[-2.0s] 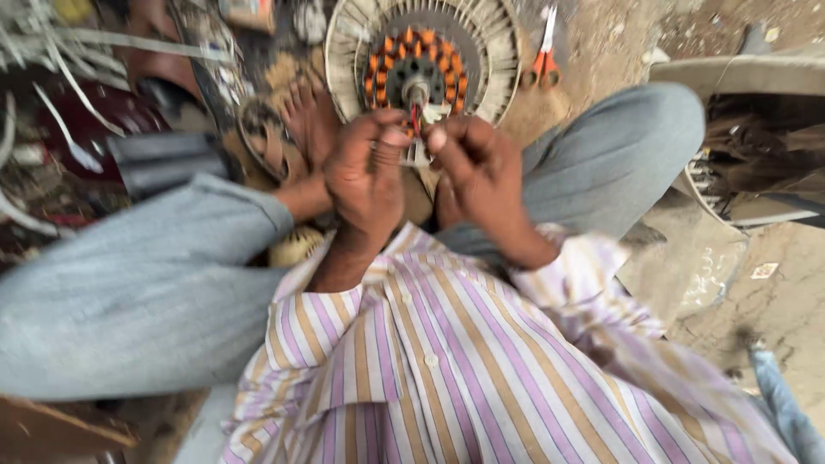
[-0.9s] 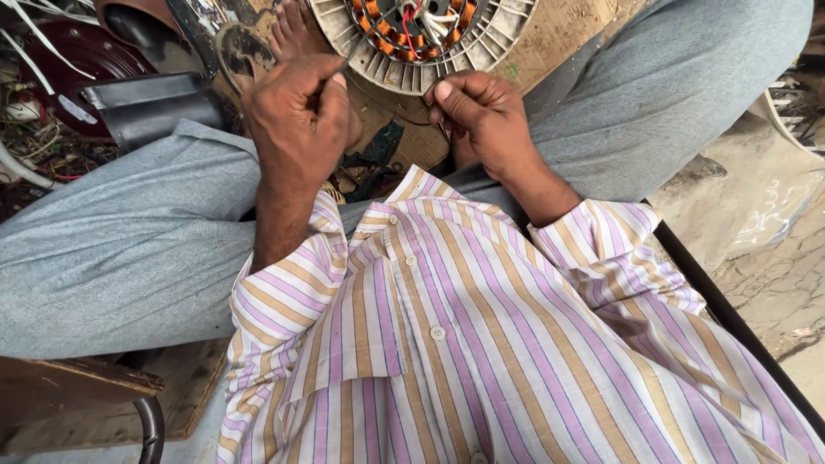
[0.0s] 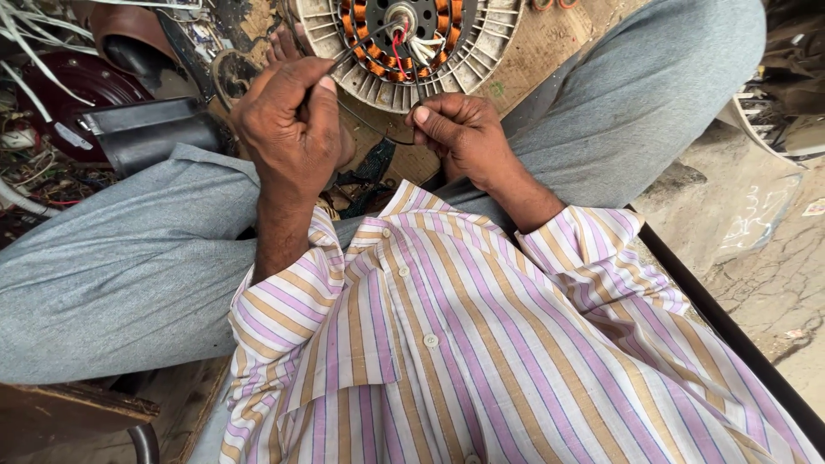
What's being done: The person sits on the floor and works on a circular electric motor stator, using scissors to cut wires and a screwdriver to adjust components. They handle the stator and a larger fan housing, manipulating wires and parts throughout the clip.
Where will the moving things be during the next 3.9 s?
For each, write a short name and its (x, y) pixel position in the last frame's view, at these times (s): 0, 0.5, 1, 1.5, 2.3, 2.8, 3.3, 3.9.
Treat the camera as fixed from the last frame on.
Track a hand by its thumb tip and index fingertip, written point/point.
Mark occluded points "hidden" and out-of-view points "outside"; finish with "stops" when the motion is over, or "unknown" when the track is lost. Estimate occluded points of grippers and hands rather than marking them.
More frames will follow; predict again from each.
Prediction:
thin black wire: (376, 131) (340, 114) (330, 105) (348, 110) (378, 129) (384, 132) stops
left hand: (318, 80)/(325, 66) (290, 97)/(294, 81) (290, 78)/(295, 64) (317, 61)/(312, 47) (315, 75)/(320, 64) (314, 77)/(318, 66) stops
right hand: (419, 114)/(410, 118) (384, 118)/(378, 122) (383, 105)/(376, 108) (386, 106)/(379, 106) (433, 126)/(423, 128) (438, 134)/(425, 133) stops

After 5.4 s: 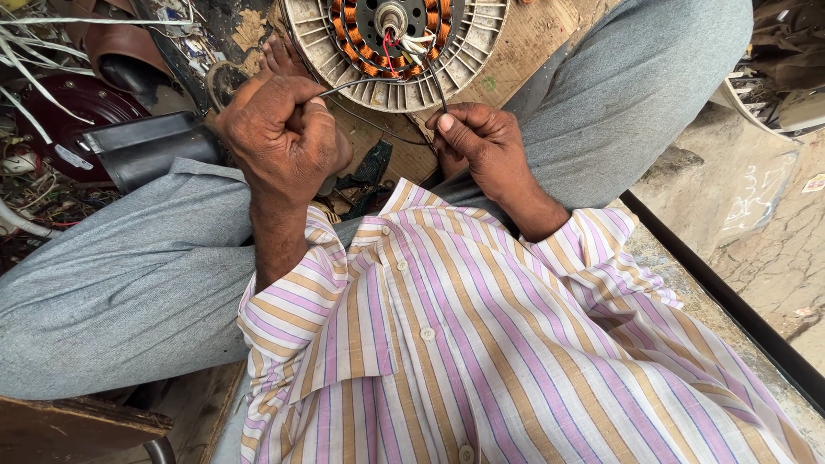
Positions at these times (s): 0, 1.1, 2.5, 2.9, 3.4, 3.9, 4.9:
left hand: (310, 103)/(315, 88) (296, 77)/(303, 70) (298, 72)/(301, 63) (297, 71)/(302, 63) (299, 72)/(301, 64) (298, 70)/(300, 61) (296, 78)/(304, 66)
right hand: (441, 118)/(429, 120) (441, 117)/(430, 120) (439, 115)/(428, 119) (433, 134)/(424, 132) (430, 132)/(420, 133) (429, 126)/(419, 128) (411, 99)/(403, 100)

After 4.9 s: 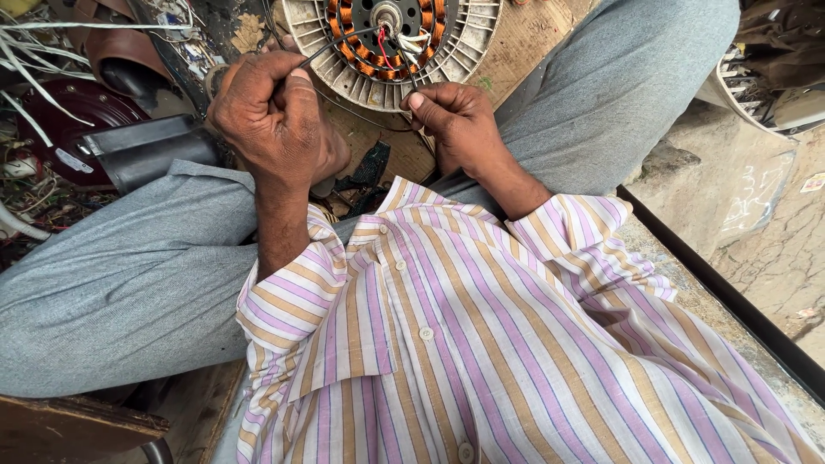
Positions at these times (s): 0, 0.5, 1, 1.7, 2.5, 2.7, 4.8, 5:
thin black wire: (370, 122) (383, 120) (381, 124) (381, 124) (384, 123) (384, 123) (410, 112) (410, 112)
left hand: (291, 73)/(298, 61) (291, 69)/(298, 59) (295, 89)/(307, 82) (291, 83)/(301, 69) (292, 71)/(303, 66) (297, 73)/(305, 66) (209, 30)/(151, 9) (194, 11)/outside
right hand: (406, 95)/(398, 97) (436, 108)/(425, 109) (440, 115)/(430, 116) stops

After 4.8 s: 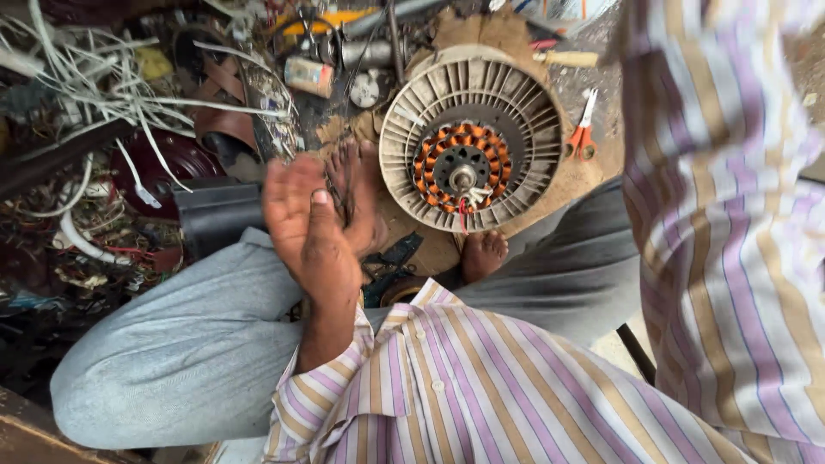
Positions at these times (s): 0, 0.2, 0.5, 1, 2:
white and blue plastic packet: (571, 13) (571, 13) (571, 13) (568, 91) (561, 298)
left hand: (325, 199)/(285, 174) (319, 189)/(260, 160) (351, 221)/(321, 186) (549, 197)/(576, 142) (525, 341)/(526, 304)

